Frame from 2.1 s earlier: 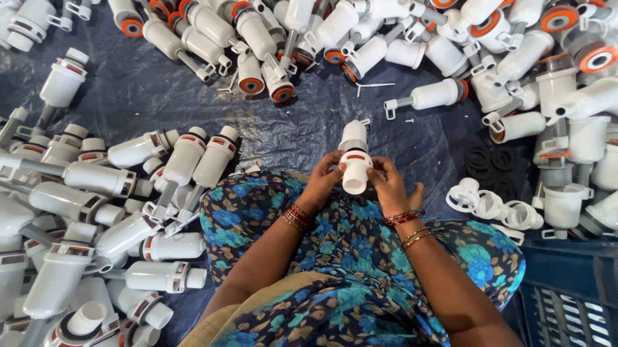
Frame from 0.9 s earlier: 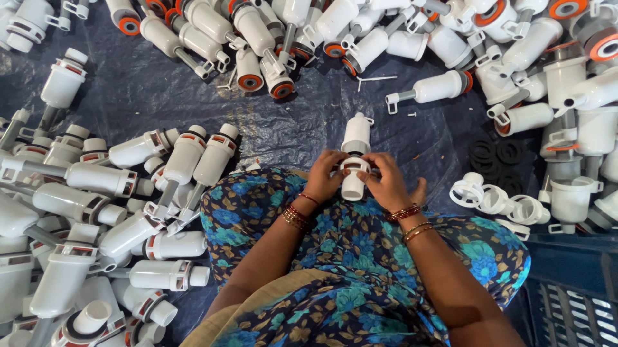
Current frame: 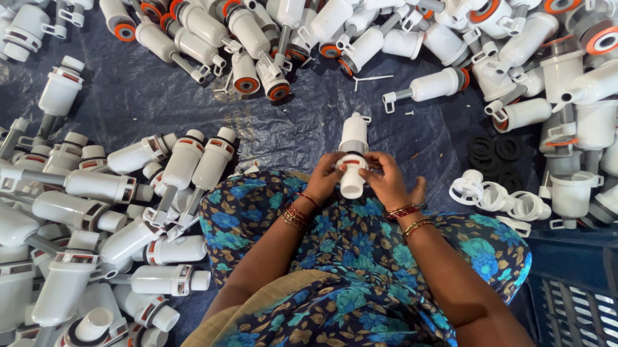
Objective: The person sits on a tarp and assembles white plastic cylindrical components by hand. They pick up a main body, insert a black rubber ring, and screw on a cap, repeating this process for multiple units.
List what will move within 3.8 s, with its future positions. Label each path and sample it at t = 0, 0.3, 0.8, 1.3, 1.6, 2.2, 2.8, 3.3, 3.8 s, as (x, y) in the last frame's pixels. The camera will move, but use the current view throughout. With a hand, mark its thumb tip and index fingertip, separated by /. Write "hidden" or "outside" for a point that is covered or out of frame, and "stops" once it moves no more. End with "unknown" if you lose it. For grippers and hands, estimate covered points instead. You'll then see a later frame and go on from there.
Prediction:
white flush valve with cap: (353, 152) (354, 152) (353, 145) (347, 162) (347, 167) (355, 137) (366, 136) (373, 142) (375, 150)
left hand: (347, 166)/(349, 154) (357, 181)/(350, 150) (361, 187)/(344, 147) (310, 168)/(331, 146) (278, 159)/(323, 151) (345, 141)/(340, 120) (356, 123)/(344, 104) (368, 129)/(368, 110) (375, 143)/(374, 120)
right hand: (361, 171)/(366, 157) (361, 168)/(366, 156) (364, 166)/(364, 154) (370, 187)/(382, 135) (373, 183)/(383, 144) (375, 172)/(387, 133) (364, 165)/(382, 126) (372, 172)/(388, 126) (360, 180)/(375, 132)

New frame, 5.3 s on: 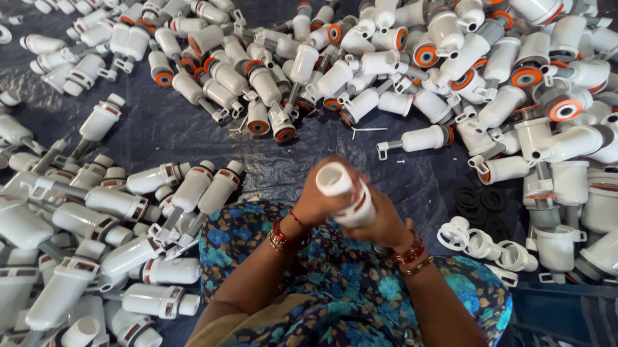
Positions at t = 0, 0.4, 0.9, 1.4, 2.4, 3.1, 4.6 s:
white flush valve with cap: (350, 200) (348, 190) (346, 212) (346, 198) (336, 198) (334, 197) (330, 196)
left hand: (358, 191)/(352, 169) (355, 178)/(339, 162) (359, 225)/(355, 203) (355, 194)/(343, 178) (354, 201)/(343, 185) (350, 200)/(339, 186) (346, 196)/(334, 182)
right hand: (344, 233)/(348, 177) (335, 208)/(356, 173) (339, 237)/(347, 197) (333, 215)/(356, 183) (334, 222)/(343, 178) (337, 223)/(342, 192) (412, 140)/(427, 92)

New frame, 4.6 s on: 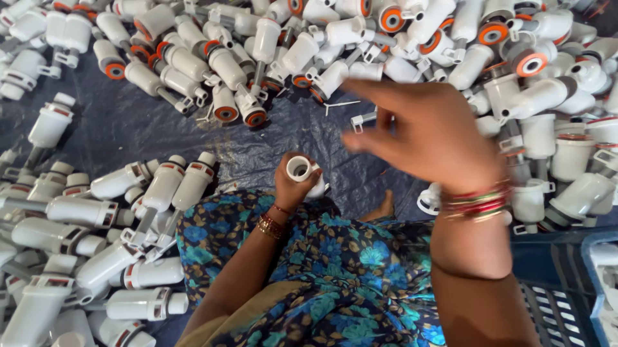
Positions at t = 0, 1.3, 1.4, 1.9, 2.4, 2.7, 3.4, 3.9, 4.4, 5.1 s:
white flush valve with cap: (304, 174) (313, 177) (313, 176) (310, 177) (328, 177) (333, 182) (331, 176) (321, 172) (95, 322) (95, 322)
black rubber ring: hidden hidden hidden (452, 152) (331, 170) (334, 172) (333, 181) (318, 183) hidden hidden
left hand: (320, 172)/(307, 160) (328, 178)/(314, 161) (328, 178)/(316, 161) (326, 179)/(311, 162) (319, 179)/(326, 164) (320, 173)/(330, 161) (318, 171)/(327, 156) (332, 181)/(319, 153) (178, 151)/(129, 127) (290, 204)/(288, 190)
right hand: (379, 110)/(390, 57) (436, 168)/(445, 165) (432, 168)/(444, 164) (446, 146)/(452, 147) (338, 169)/(336, 159) (345, 168)/(339, 162) (334, 181)/(334, 158) (335, 178)/(328, 158) (423, 124)/(437, 115) (462, 122)/(479, 113)

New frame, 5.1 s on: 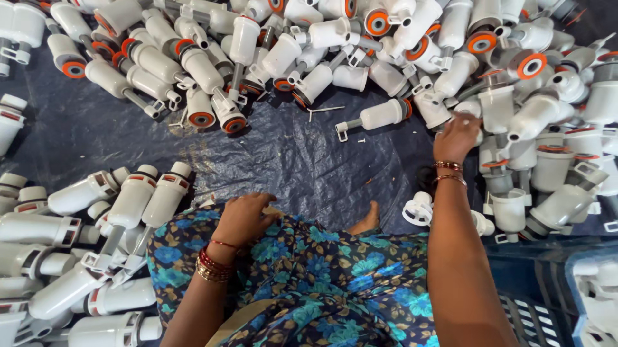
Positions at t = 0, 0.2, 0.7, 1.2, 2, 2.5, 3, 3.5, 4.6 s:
white valve body with orange seal: hidden (437, 123) (305, 183) (302, 188) (308, 178) (301, 177) (299, 171) (312, 174) (304, 174)
white slotted threaded cap: (418, 209) (418, 209) (418, 209) (418, 209) (407, 208) (301, 199) (300, 201) (301, 206) (301, 210)
left hand: (275, 215)/(273, 201) (281, 210)/(278, 193) (280, 198)/(273, 179) (278, 197)/(269, 188) (288, 190)/(293, 179) (289, 192)/(301, 180) (294, 195)/(302, 184) (299, 196)/(302, 186) (303, 200)/(307, 189)
right hand: (451, 122)/(468, 112) (480, 118)/(489, 105) (366, 166)/(359, 154) (414, 180)/(420, 167) (405, 208)/(422, 187) (309, 210)/(319, 185) (326, 193)/(320, 175) (319, 197)/(320, 185) (319, 198)/(321, 190)

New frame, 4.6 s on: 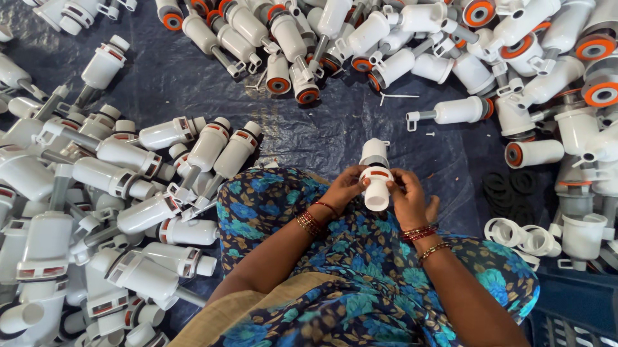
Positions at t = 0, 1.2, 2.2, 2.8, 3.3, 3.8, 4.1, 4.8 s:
white valve body with orange seal: (375, 155) (374, 153) (373, 158) (368, 185) (371, 183) (369, 183) (369, 173) (372, 167)
white slotted threaded cap: (377, 188) (379, 191) (370, 197) (363, 228) (363, 228) (361, 227) (361, 215) (364, 205)
left hand: (368, 181)/(372, 171) (370, 181)/(371, 170) (365, 189)/(365, 179) (361, 224)/(359, 209) (359, 223)/(362, 211) (358, 223)/(359, 210) (354, 212)/(349, 201) (358, 204)/(358, 188)
right hand: (386, 182)/(389, 174) (386, 185)/(391, 174) (379, 193)/(385, 185) (365, 224)/(371, 213) (362, 226)/(367, 213) (360, 226)/(363, 213) (367, 214)/(370, 204) (370, 203)/(373, 193)

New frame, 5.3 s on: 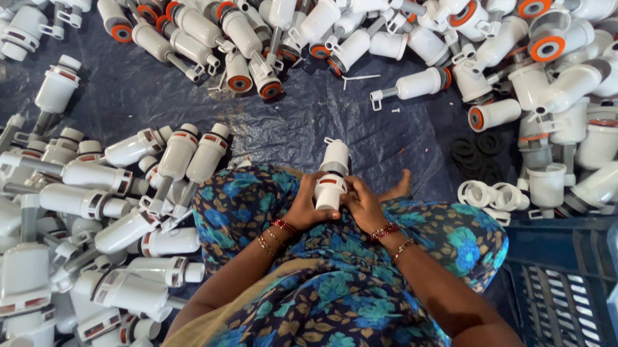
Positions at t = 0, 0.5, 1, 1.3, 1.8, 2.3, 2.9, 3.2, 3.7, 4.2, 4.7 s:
white valve body with orange seal: (335, 159) (339, 168) (347, 157) (350, 152) (351, 152) (365, 157) (362, 155) (357, 159) (355, 186) (350, 160) (339, 159)
white slotted threaded cap: (329, 192) (303, 188) (293, 155) (309, 145) (318, 136) (337, 136) (338, 133) (330, 140) (336, 161) (321, 144) (313, 146)
left hand: (340, 217)/(324, 173) (290, 200)/(306, 163) (260, 153)/(297, 135) (319, 143)/(318, 131) (329, 133)/(328, 119) (354, 144)/(348, 115) (350, 139)/(339, 120) (348, 136)/(332, 123) (351, 173)/(353, 149) (335, 146)/(328, 130) (325, 145)/(320, 138)
right hand: (341, 195)/(343, 180) (346, 206)/(352, 152) (342, 178)/(347, 137) (339, 171)/(345, 131) (338, 174)/(352, 131) (350, 178)/(361, 133) (343, 173)/(362, 130) (336, 173)/(359, 133) (340, 214)/(338, 160) (331, 180)/(345, 140) (323, 174)/(334, 143)

